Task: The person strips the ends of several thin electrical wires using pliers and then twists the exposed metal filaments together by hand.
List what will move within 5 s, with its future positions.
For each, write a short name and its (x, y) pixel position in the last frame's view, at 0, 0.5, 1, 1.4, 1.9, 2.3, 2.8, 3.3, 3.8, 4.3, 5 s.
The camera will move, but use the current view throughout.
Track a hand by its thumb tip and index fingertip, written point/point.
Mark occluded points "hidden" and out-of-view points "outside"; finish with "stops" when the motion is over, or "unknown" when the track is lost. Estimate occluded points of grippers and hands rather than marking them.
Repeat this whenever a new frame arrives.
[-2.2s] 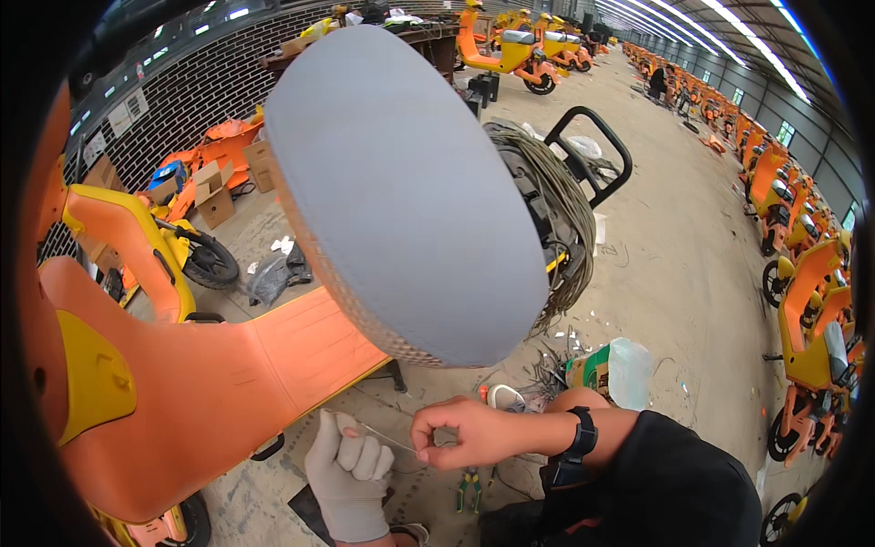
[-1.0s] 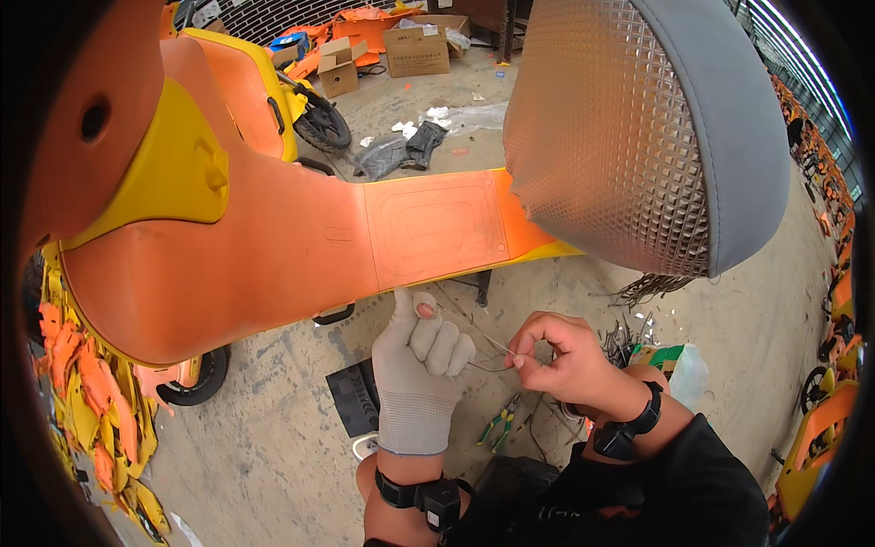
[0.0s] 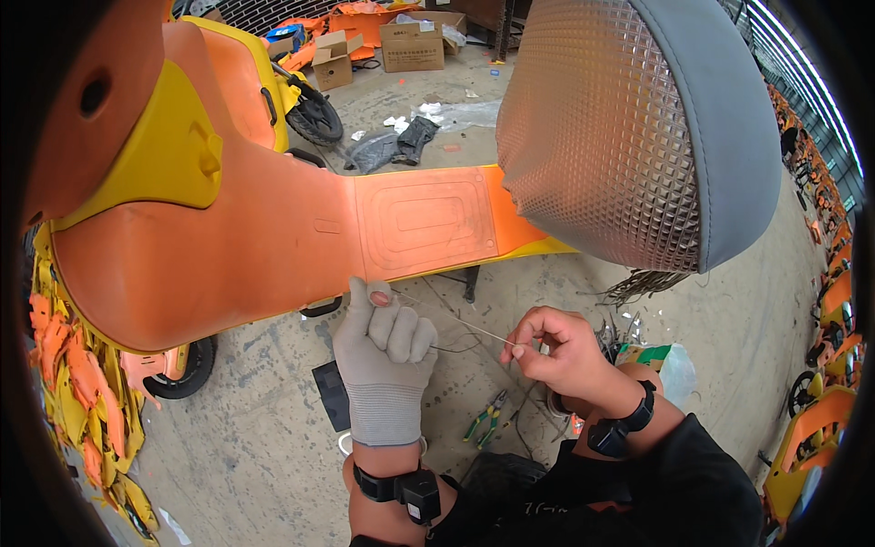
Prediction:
thin wire: (472, 330) (413, 344) hidden hidden hidden hidden hidden hidden hidden hidden (501, 322)
left hand: (349, 279)/(376, 302) (293, 281)/(326, 305) (352, 272)/(389, 296) (367, 270)/(396, 289) (398, 263)/(422, 285) (409, 261)/(423, 278) (397, 255)/(411, 277) (403, 258)/(434, 285) (391, 275)/(420, 303) (403, 273)/(430, 298) (495, 313)/(505, 333)
right hand: (516, 353)/(521, 348) (529, 339)/(533, 337) (515, 353)/(518, 344) (490, 377)/(488, 363) (474, 419)/(481, 403) (472, 412)/(474, 401) (458, 433)/(450, 421) (453, 423)/(441, 408) (490, 385)/(484, 369) (479, 390)/(500, 374) (510, 355)/(501, 338)

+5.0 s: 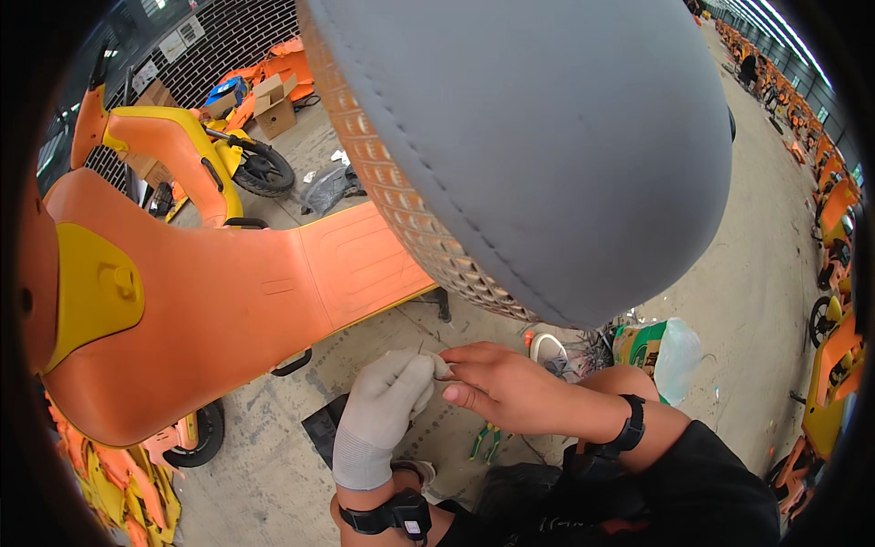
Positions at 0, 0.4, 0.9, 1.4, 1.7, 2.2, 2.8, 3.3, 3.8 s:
thin wire: (435, 362) (437, 364) (445, 347) (454, 341) (455, 339) (435, 365) (444, 372) (417, 374) (399, 382)
left hand: (421, 357)/(441, 374) (440, 382)/(452, 389) (447, 380)/(448, 408) (448, 375)/(453, 400) (442, 377)/(449, 403) (432, 379)/(447, 395) (432, 383)/(448, 387) (402, 387)/(415, 393) (384, 399)/(396, 399)
right hand: (449, 397)/(444, 376) (451, 370)/(426, 369) (446, 367)/(432, 367) (454, 358)/(443, 360) (454, 359)/(443, 361) (453, 362)/(440, 361) (461, 363)/(451, 364) (453, 390)/(451, 388) (476, 389)/(485, 379)

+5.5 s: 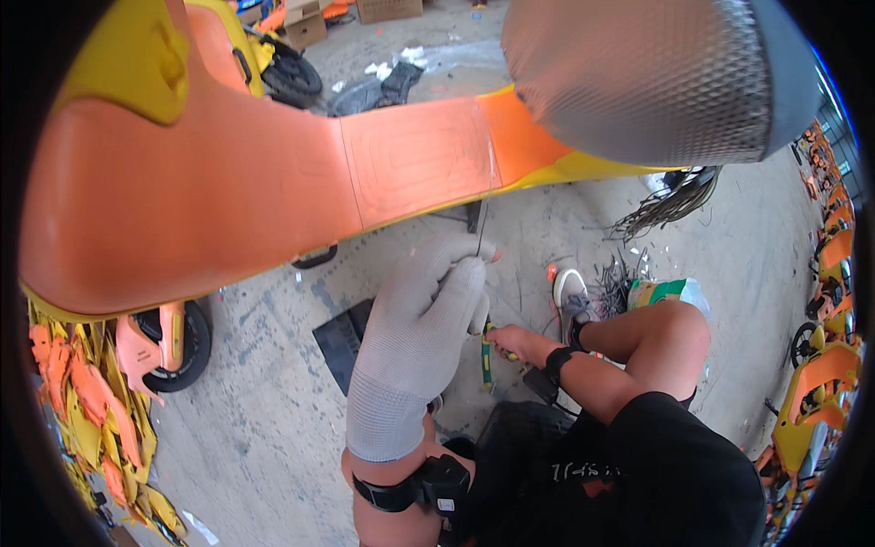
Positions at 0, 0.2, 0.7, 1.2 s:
thin wire: (481, 239) (491, 233) (493, 227) (508, 265)
green and yellow pliers: (492, 347) (496, 311) (517, 274) (535, 302)
left hand: (474, 263)/(493, 260) (485, 252)/(500, 263) (483, 240)/(498, 252) (501, 266)/(511, 286)
right hand: (486, 336)/(493, 346) (484, 321)/(493, 324) (556, 305)/(510, 293) (577, 353)/(576, 349)

